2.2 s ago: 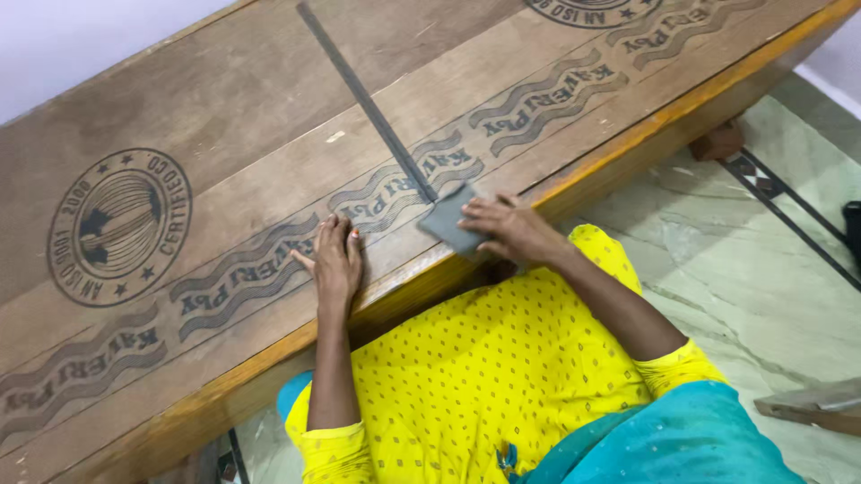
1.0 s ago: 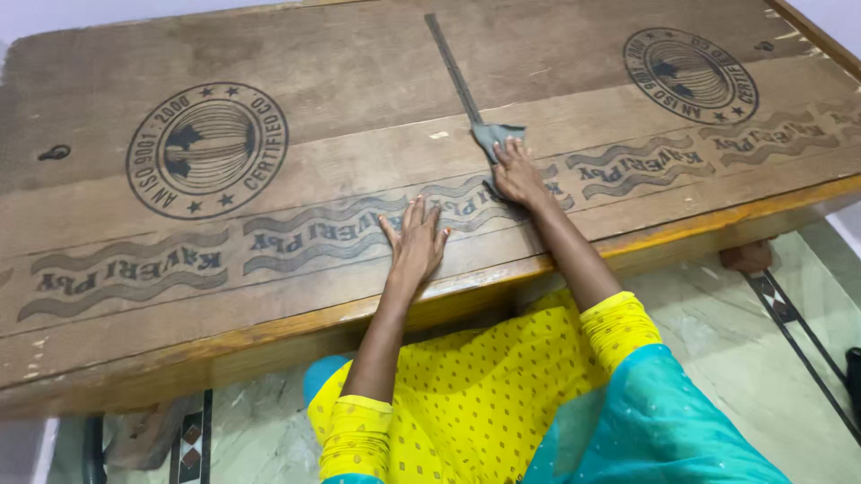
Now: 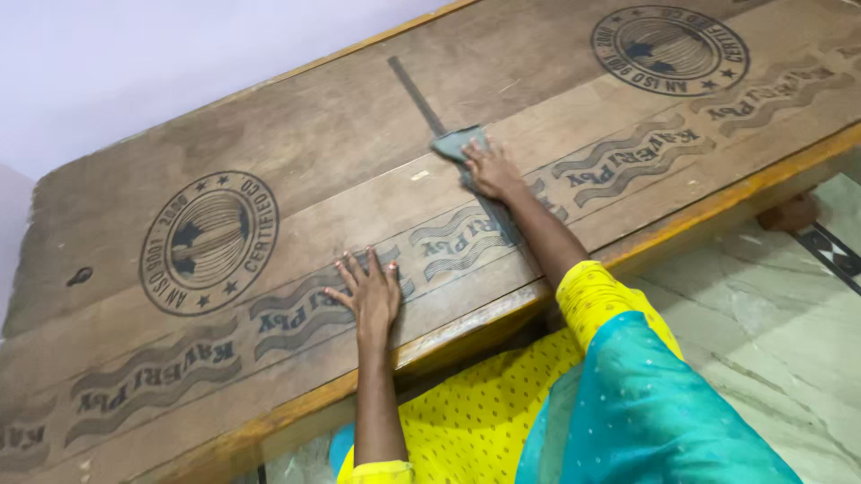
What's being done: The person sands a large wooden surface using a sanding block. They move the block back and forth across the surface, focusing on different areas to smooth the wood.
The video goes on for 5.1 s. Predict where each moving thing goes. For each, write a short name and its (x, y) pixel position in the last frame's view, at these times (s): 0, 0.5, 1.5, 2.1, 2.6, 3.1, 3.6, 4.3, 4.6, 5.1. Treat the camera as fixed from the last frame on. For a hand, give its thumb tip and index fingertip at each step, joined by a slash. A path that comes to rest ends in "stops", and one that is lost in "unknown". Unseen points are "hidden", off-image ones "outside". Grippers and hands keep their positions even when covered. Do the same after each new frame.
grey sandpaper sheet: (464, 152) (732, 142) (529, 249) (549, 259) (740, 162) (745, 133) (682, 132) (526, 194) (480, 244) (420, 262)
left hand: (391, 265)/(366, 249) (388, 264)/(363, 248) (383, 272)/(359, 255) (389, 265)/(365, 246) (390, 265)/(366, 247) (391, 261)/(367, 243) (393, 260)/(370, 243) (387, 261)/(362, 242) (384, 267)/(359, 248) (415, 268)/(405, 245)
right hand: (468, 163)/(464, 144) (707, 144)/(732, 128) (541, 278)/(535, 249) (561, 299)/(554, 267) (741, 203)/(735, 163) (696, 134)/(726, 116) (640, 138)/(659, 117) (509, 213)/(506, 189) (467, 269)/(459, 244) (432, 233)/(424, 223)

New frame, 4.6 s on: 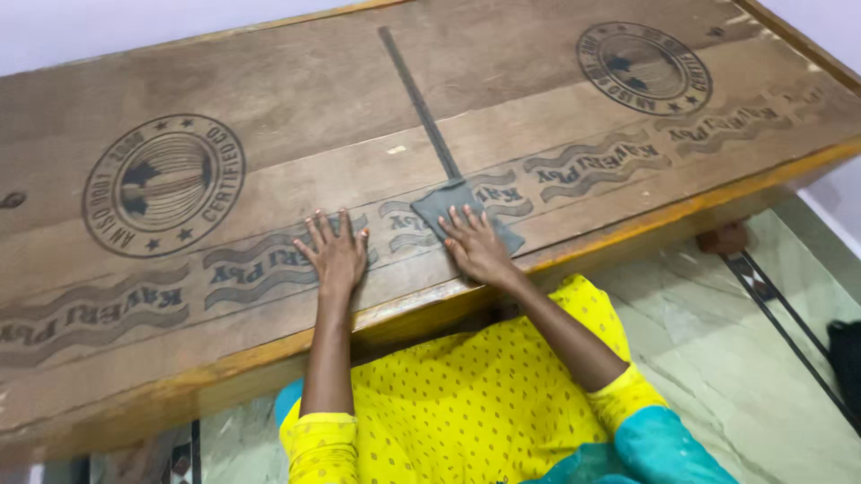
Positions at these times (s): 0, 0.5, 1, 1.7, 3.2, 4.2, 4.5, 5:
grey sandpaper sheet: (461, 219) (402, 228) (345, 214) (145, 319) (53, 388) (366, 267) (362, 275) (219, 310)
left hand: (364, 228)/(341, 207) (395, 233)/(389, 210) (372, 225)/(347, 201) (187, 306)/(139, 308) (110, 367)/(46, 381) (397, 295)/(385, 264) (393, 312)/(378, 277) (267, 327)/(229, 299)
right hand: (446, 241)/(441, 217) (418, 200)/(410, 191) (404, 193)/(394, 188) (397, 192)/(390, 185) (368, 210)/(359, 206) (365, 212)/(357, 207) (366, 214)/(357, 209) (353, 233)/(345, 225)

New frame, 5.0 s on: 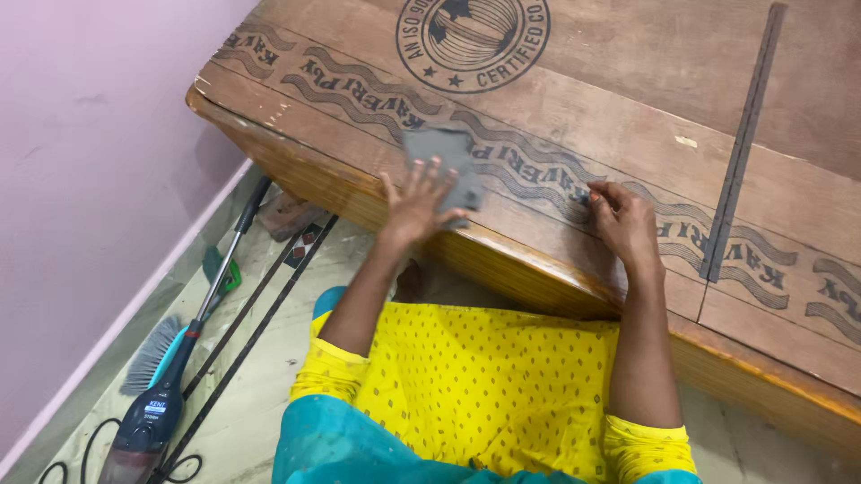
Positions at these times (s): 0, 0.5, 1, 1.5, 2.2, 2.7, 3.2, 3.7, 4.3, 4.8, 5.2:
grey sandpaper sheet: (444, 171) (344, 122) (556, 147) (566, 159) (330, 108) (517, 115) (642, 212) (514, 154) (321, 115) (505, 160) (611, 241)
left hand: (464, 212)/(454, 168) (389, 127)/(352, 109) (576, 187)/(569, 148) (558, 194)/(547, 159) (349, 125)/(318, 111) (527, 136)/(509, 108) (617, 238)/(629, 204) (507, 180)/(501, 146) (341, 136)/(308, 120) (511, 191)/(496, 154) (584, 268)/(597, 231)
right hand: (595, 193)/(592, 181) (589, 210)/(587, 192) (603, 206)/(602, 192) (618, 208)/(616, 192) (637, 217)/(638, 201) (646, 217)/(647, 201) (657, 212)/(655, 200) (639, 213)/(638, 199) (638, 220)/(637, 204) (644, 217)/(644, 201) (646, 216)/(646, 202)

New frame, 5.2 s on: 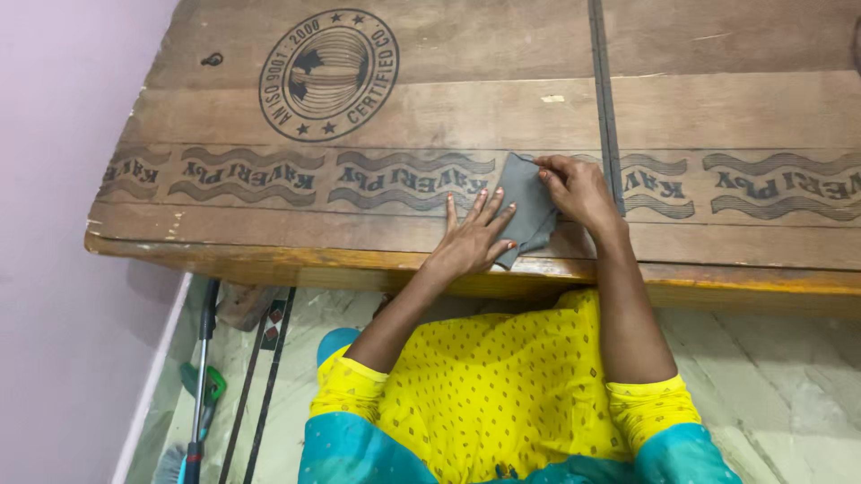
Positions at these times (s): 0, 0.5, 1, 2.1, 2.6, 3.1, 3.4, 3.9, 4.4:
grey sandpaper sheet: (526, 207) (400, 182) (207, 219) (436, 193) (442, 194) (482, 200) (483, 203) (477, 203) (475, 202)
left hand: (513, 241)/(512, 202) (407, 210)/(388, 177) (236, 230)/(198, 227) (450, 212)/(441, 187) (450, 209)/(437, 182) (449, 208)/(446, 194) (449, 206)/(449, 173) (437, 212)/(433, 201) (434, 218)/(425, 214)
right hand: (542, 174)/(538, 160) (529, 178)/(524, 165) (529, 178)/(524, 166) (473, 207)/(477, 187) (488, 191)/(488, 185) (521, 191)/(519, 175) (525, 198)/(523, 192) (522, 193)/(523, 185) (525, 207)/(521, 197)

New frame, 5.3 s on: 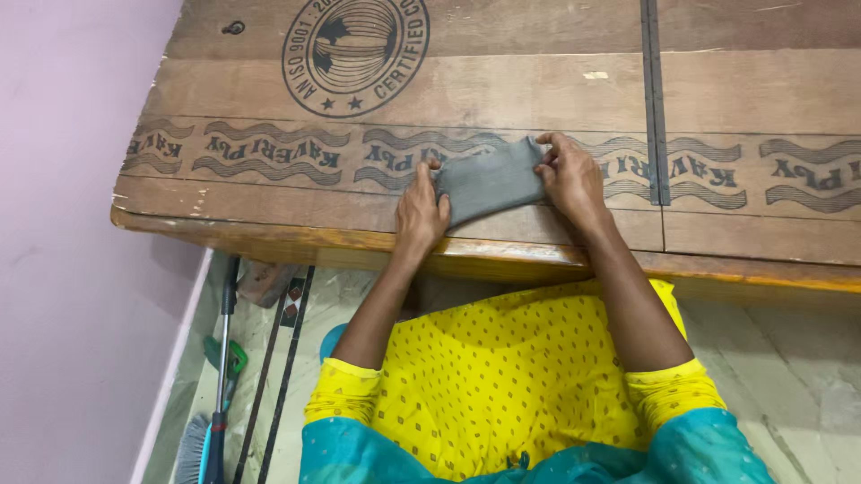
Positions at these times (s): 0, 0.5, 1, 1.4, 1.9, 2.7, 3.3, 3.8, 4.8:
grey sandpaper sheet: (490, 181) (490, 176) (487, 176) (490, 176) (516, 181) (493, 167) (492, 170) (495, 171) (520, 166)
left hand: (444, 195)/(432, 159) (483, 208)/(471, 170) (488, 208)/(472, 167) (493, 211)/(485, 201) (466, 203)/(463, 191) (474, 206)/(472, 187) (447, 208)/(449, 196) (464, 191)/(455, 181) (502, 181)/(492, 148)
right hand: (541, 168)/(540, 140) (491, 188)/(482, 170) (516, 187)/(524, 151) (517, 205)/(516, 181) (570, 173)/(551, 157) (527, 191)/(522, 180) (534, 192)/(534, 184) (526, 176)/(529, 172) (499, 177)/(502, 147)

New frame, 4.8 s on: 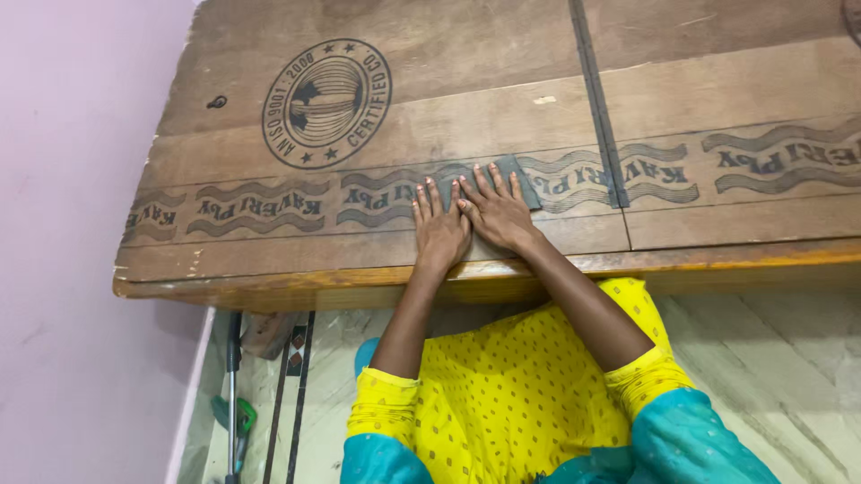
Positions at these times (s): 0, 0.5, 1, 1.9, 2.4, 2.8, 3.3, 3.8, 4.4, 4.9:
grey sandpaper sheet: (482, 192) (556, 173) (527, 175) (367, 214) (445, 183) (538, 160) (547, 192) (487, 211) (398, 216) (420, 183)
left hand: (467, 209)/(453, 180) (546, 192)/(537, 159) (514, 191)/(508, 159) (362, 220)/(352, 199) (448, 186)/(433, 163) (542, 183)/(538, 154) (554, 224)/(547, 186) (499, 241)/(490, 205) (409, 237)/(396, 210) (430, 189)/(419, 172)
right hand: (463, 205)/(463, 177) (545, 188)/(549, 160) (524, 189)/(530, 158) (382, 247)/(375, 217) (459, 205)/(454, 180) (556, 184)/(555, 157) (564, 221)/(565, 195) (501, 241)/(505, 213) (418, 243)/(413, 212) (436, 204)/(434, 178)

